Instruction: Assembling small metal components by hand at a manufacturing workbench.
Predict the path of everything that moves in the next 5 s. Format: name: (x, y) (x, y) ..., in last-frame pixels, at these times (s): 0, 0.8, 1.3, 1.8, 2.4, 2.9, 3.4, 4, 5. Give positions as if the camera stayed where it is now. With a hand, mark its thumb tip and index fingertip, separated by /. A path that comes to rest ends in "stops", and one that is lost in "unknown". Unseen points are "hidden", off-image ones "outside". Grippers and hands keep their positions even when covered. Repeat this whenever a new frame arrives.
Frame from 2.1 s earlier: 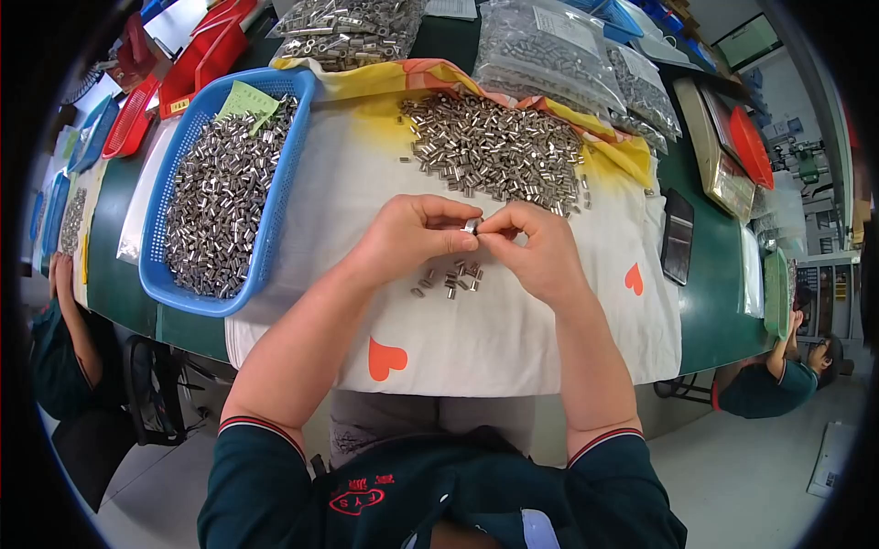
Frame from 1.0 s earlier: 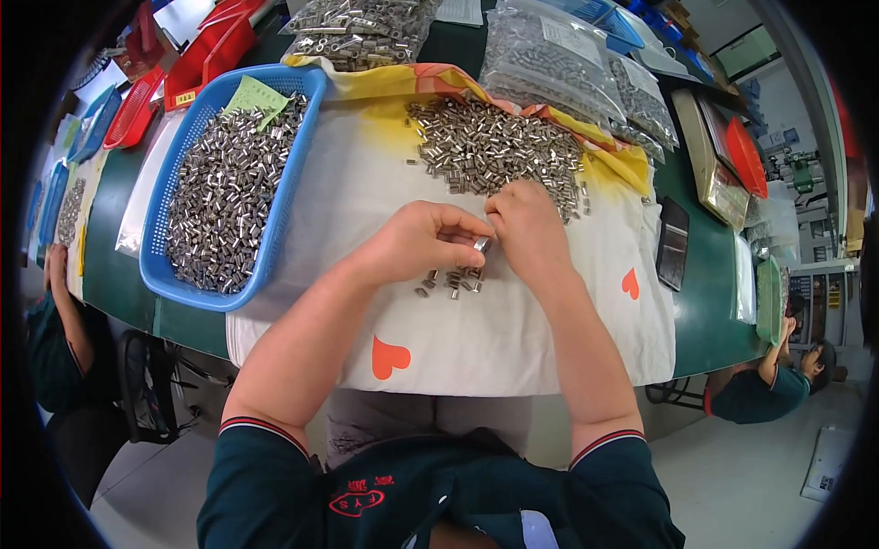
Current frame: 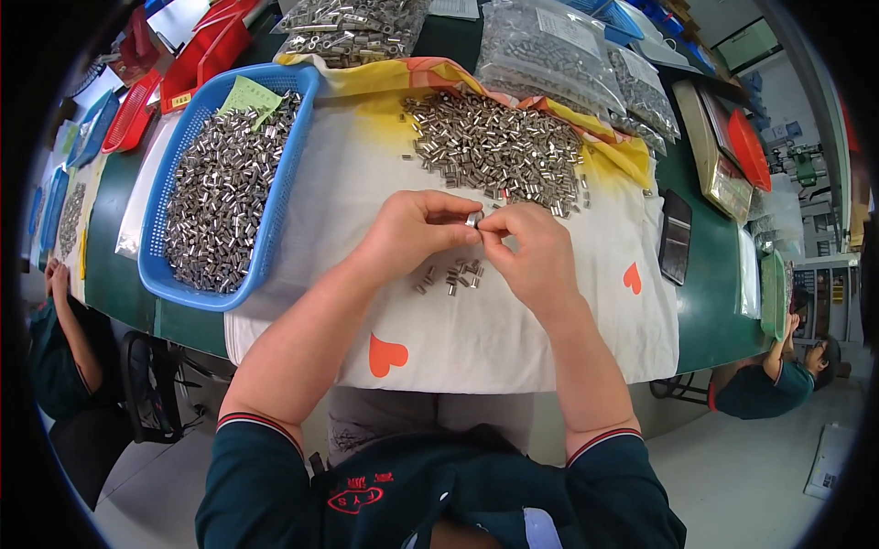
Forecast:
silver metal ring gauge: (474, 220) (475, 225) (472, 221) (477, 224) (476, 214) (476, 215) (486, 239) (473, 209) (476, 222)
left hand: (473, 235)/(477, 211) (474, 238)/(482, 216) (472, 235)/(474, 210) (477, 238)/(481, 215) (470, 225)/(477, 203) (472, 228)/(479, 205) (482, 250)/(488, 228) (471, 222)/(477, 202) (474, 235)/(478, 211)
right hand: (492, 233)/(491, 226) (506, 217)/(506, 213) (493, 232)/(491, 227) (490, 236)/(489, 228) (492, 227)/(489, 214) (493, 229)/(493, 219) (502, 235)/(502, 229) (491, 200)/(492, 198) (494, 238)/(494, 229)

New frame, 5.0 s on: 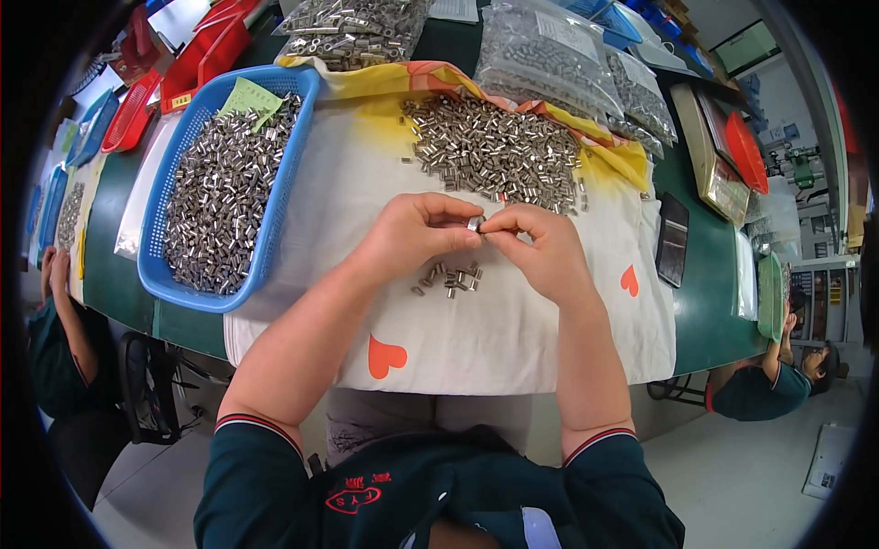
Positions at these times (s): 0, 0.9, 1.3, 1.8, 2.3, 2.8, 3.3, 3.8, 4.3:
silver metal ring gauge: (475, 224) (473, 216) (474, 220) (481, 252) (475, 217) (472, 218) (485, 260) (485, 244) (476, 218)
small metal sleeve: hidden hidden hidden (453, 184) (487, 214) (479, 221) hidden hidden hidden
left hand: (473, 237)/(477, 213) (469, 227)/(474, 205) (470, 232)/(475, 208) (478, 270)/(484, 243) (470, 229)/(477, 206) (470, 230)/(475, 208) (481, 277)/(486, 252) (481, 260)/(488, 237) (471, 229)/(478, 206)
right hand: (493, 240)/(493, 231) (495, 227)/(491, 215) (493, 234)/(494, 227) (468, 190)/(467, 178) (491, 223)/(493, 213) (488, 231)/(489, 223) (476, 199)/(473, 191) (484, 191)/(481, 184) (495, 228)/(492, 221)

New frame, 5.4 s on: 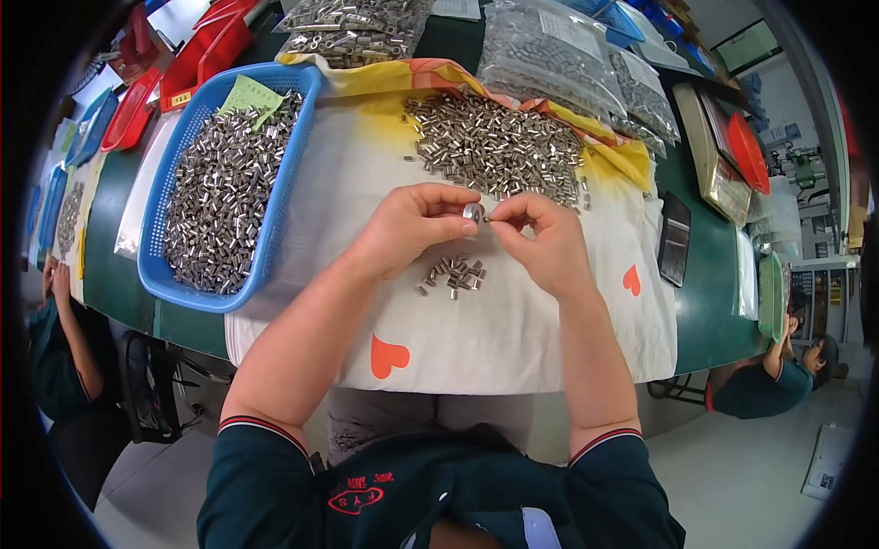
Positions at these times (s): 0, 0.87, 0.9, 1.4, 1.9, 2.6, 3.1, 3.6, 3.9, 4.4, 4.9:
silver metal ring gauge: (474, 213) (486, 248) (485, 247) (475, 215) (473, 219) (483, 243) (475, 218) (475, 221) (484, 249) (474, 215) (472, 219)
left hand: (469, 224)/(474, 202) (482, 267)/(488, 239) (482, 268)/(488, 240) (471, 229)/(478, 206) (474, 232)/(477, 210) (480, 261)/(488, 235) (473, 231)/(479, 206) (474, 235)/(479, 212) (477, 261)/(486, 233) (473, 226)/(477, 203) (470, 231)/(474, 209)
right hand: (498, 227)/(498, 220) (494, 205)/(497, 200) (491, 198)/(494, 194) (503, 213)/(502, 210) (488, 231)/(493, 223) (481, 191)/(479, 186) (497, 229)/(493, 221) (497, 234)/(497, 225) (497, 219)/(497, 205) (505, 224)/(503, 218) (489, 230)/(488, 221)

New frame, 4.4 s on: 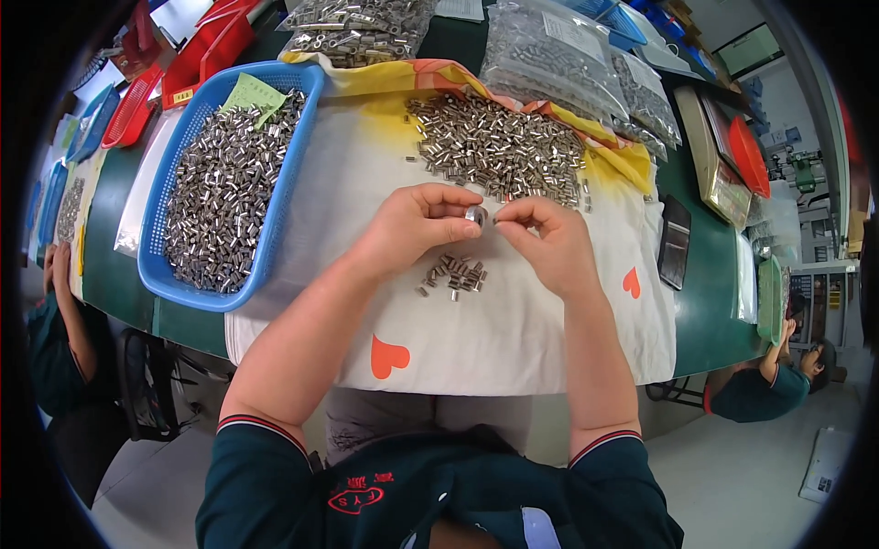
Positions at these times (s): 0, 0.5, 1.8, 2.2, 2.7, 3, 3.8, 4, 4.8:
small metal sleeve: (494, 221) (479, 224) (483, 325) (483, 325) (483, 325) (461, 299) stops
left hand: (473, 227)/(478, 205) (471, 233)/(474, 211) (474, 233)/(480, 210) (472, 233)/(477, 210) (472, 230)/(477, 208) (470, 224)/(474, 204) (474, 225)/(479, 200) (476, 232)/(482, 208) (480, 248)/(486, 226)
right hand: (505, 226)/(503, 219) (490, 232)/(489, 222) (498, 232)/(494, 225) (492, 234)/(493, 224) (504, 320)/(506, 307) (480, 294)/(479, 287) (501, 222)/(499, 216) (495, 231)/(493, 222) (504, 206)/(506, 200)

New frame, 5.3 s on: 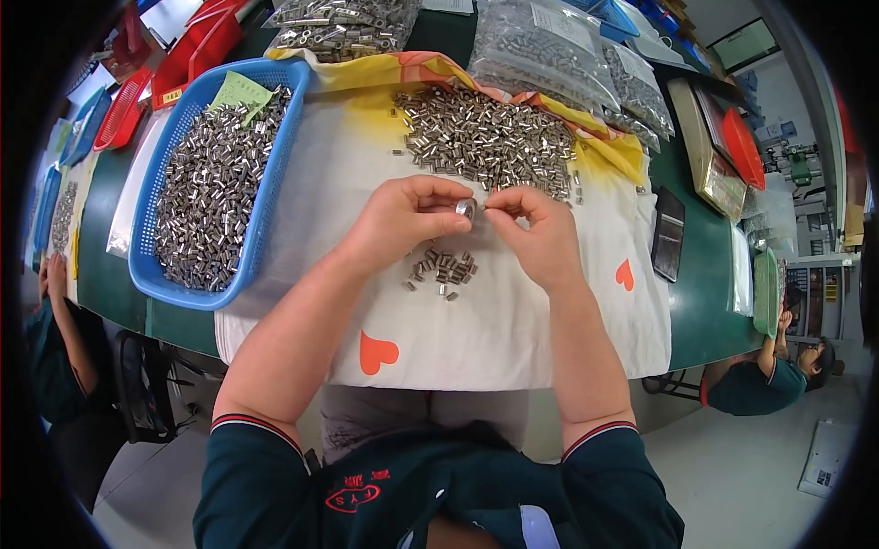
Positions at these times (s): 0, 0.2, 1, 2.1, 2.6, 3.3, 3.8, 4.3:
silver metal ring gauge: (466, 209) (467, 213) (472, 229) (471, 225) (467, 220) stops
left hand: (462, 222)/(467, 195) (464, 228)/(469, 202) (471, 246)/(473, 223) (468, 241)/(470, 216) (466, 233)/(471, 212) (462, 230)/(467, 203) (464, 235)/(472, 211) (466, 235)/(472, 211)
right hand: (492, 216)/(490, 210) (486, 225)/(483, 215) (487, 189)/(491, 189) (499, 218)/(496, 206) (493, 209)/(487, 203) (481, 229)/(478, 223) (477, 230)/(483, 222) (510, 210)/(512, 206)

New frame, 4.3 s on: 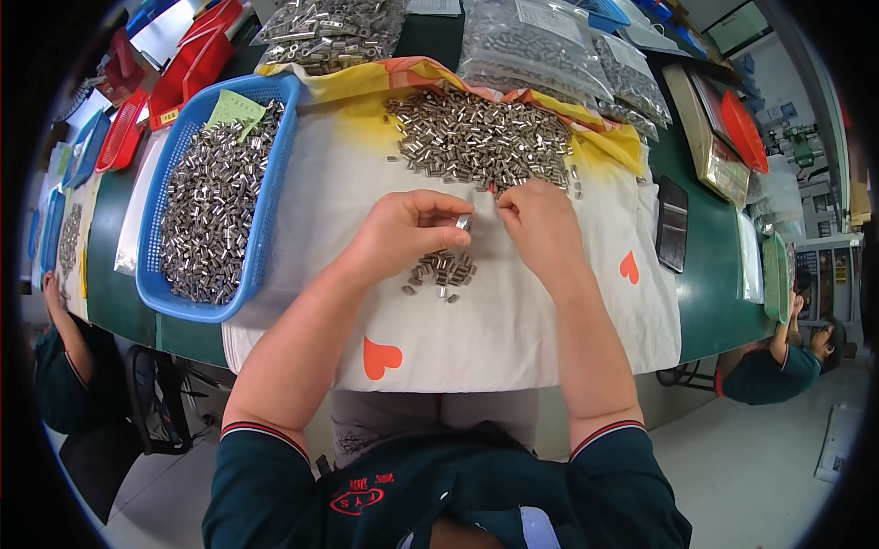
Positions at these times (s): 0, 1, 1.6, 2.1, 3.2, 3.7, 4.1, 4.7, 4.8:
silver metal ring gauge: (463, 221) (466, 227) (461, 205) (460, 211) (463, 212) (458, 214) (468, 239) (461, 216) (461, 215)
left hand: (464, 237)/(469, 212) (465, 243)/(471, 218) (461, 221)/(462, 195) (461, 226)/(461, 203) (461, 225)/(466, 202) (456, 227)/(461, 204) (464, 255)/(469, 231) (458, 225)/(465, 206) (457, 224)/(464, 205)
right hand: (508, 209)/(510, 205) (481, 229)/(489, 227) (491, 205)/(490, 202) (479, 225)/(477, 218) (478, 222)/(480, 214) (477, 226)/(480, 218) (485, 207)/(492, 204) (495, 207)/(494, 201) (487, 219)/(483, 213)

